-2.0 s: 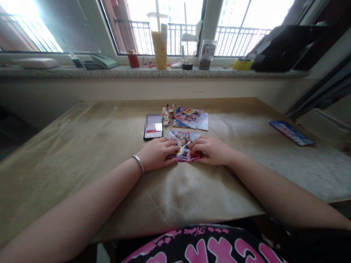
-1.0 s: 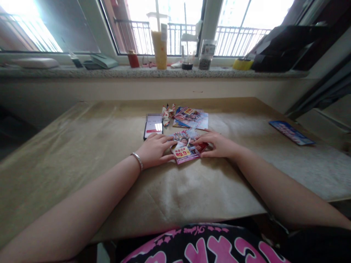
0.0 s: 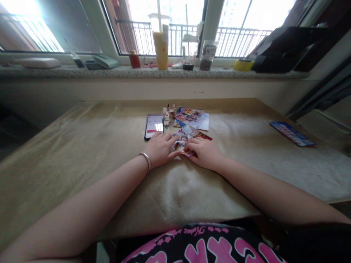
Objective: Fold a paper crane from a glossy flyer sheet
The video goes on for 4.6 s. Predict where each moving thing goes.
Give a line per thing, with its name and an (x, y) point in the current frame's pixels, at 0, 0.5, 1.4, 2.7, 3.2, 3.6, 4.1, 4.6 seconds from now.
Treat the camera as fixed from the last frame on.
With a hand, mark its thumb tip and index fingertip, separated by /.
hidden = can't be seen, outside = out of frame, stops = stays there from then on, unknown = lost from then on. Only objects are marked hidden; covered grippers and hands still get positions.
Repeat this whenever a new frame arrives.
left hand: (183, 153)/(181, 138) (179, 156)/(181, 148) (179, 156)/(181, 148) (181, 165)/(187, 151) (179, 155)/(176, 155) (177, 144)/(174, 146) (175, 142)/(171, 146) (176, 150)/(179, 147)
right hand: (186, 155)/(186, 153) (196, 154)/(192, 157) (199, 151)/(196, 153) (197, 150)/(195, 152) (198, 153)/(195, 155) (195, 150)/(192, 148) (191, 151)/(185, 150) (192, 149)/(185, 148)

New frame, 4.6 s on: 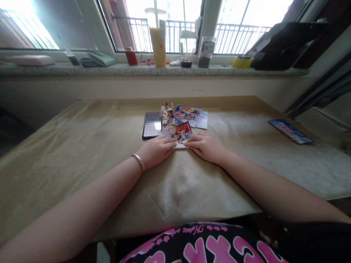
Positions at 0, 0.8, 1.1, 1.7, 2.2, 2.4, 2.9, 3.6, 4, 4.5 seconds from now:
left hand: (174, 149)/(177, 146) (175, 147)/(176, 144) (174, 147)/(175, 144) (174, 148)/(177, 143) (174, 149)/(178, 144) (174, 149)/(178, 144) (180, 157)/(184, 145) (182, 158)/(187, 147) stops
right hand: (190, 148)/(183, 147) (190, 147)/(184, 146) (190, 147)/(184, 146) (190, 147)/(189, 146) (192, 147)/(191, 149) (192, 147)/(191, 148) (194, 147)/(194, 149) (198, 147)/(196, 150) (201, 148)/(199, 150) (207, 148)/(204, 150)

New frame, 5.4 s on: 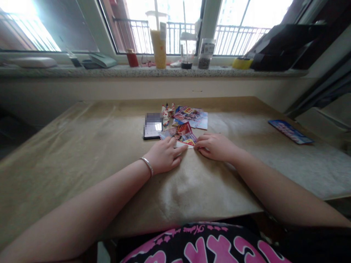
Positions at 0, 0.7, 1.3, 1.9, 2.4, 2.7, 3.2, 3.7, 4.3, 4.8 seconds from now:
left hand: (182, 158)/(187, 147) (183, 158)/(187, 145) (183, 158)/(187, 147) (183, 158)/(187, 147) (182, 157)/(187, 146) (183, 157)/(188, 148) (183, 157)/(189, 149) (178, 154)/(184, 151) (172, 150)/(175, 152) (162, 149)/(169, 153)
right hand: (201, 149)/(196, 151) (195, 150)/(192, 151) (202, 148)/(202, 152) (201, 146)/(199, 148) (194, 148)/(192, 150) stops

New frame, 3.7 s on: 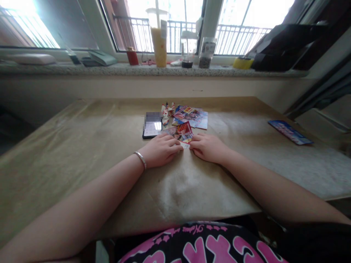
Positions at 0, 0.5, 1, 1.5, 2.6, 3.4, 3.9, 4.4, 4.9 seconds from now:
glossy flyer origami sheet: (182, 135) (181, 136) (180, 136) (181, 137) (181, 135) (182, 137) (188, 143) (190, 149) (186, 141)
left hand: (177, 153)/(184, 150) (172, 149)/(174, 152) (161, 148)/(169, 152) unknown
right hand: (194, 149)/(191, 150) (194, 149)/(191, 150) (194, 149)/(192, 151) (194, 149)/(193, 151) (196, 148)/(193, 150) (208, 147)/(205, 150) (200, 141)/(193, 133) (200, 142)/(195, 142) (198, 139)/(192, 134)

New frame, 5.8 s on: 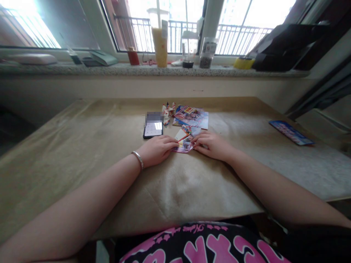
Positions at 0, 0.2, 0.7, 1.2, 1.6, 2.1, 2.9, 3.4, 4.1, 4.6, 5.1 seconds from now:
glossy flyer origami sheet: (186, 140) (187, 139) (187, 139) (189, 139) (189, 138) (191, 139) (194, 141) (189, 140) stops
right hand: (195, 148)/(193, 149) (195, 147)/(194, 148) (195, 144)/(193, 145) (195, 140)/(198, 144) (194, 138)/(198, 142) (196, 139)/(199, 141) (201, 139)/(204, 144) (187, 146)/(190, 145) stops

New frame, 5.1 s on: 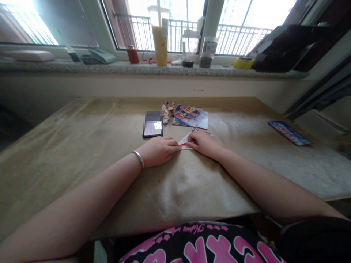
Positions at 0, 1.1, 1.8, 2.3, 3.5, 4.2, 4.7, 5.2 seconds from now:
left hand: (173, 153)/(182, 151) (166, 150)/(173, 153) (172, 150)/(180, 150) (172, 152)/(179, 151) (169, 150)/(178, 148) (168, 149)/(176, 150) (166, 149)/(175, 150) (166, 149)/(172, 150)
right hand: (186, 144)/(190, 144) (187, 145)/(191, 145) (186, 143)/(189, 144) (187, 148)/(183, 149) (191, 149)/(186, 151) (195, 149)/(190, 150) (201, 149)/(197, 151) (199, 145)/(195, 148)

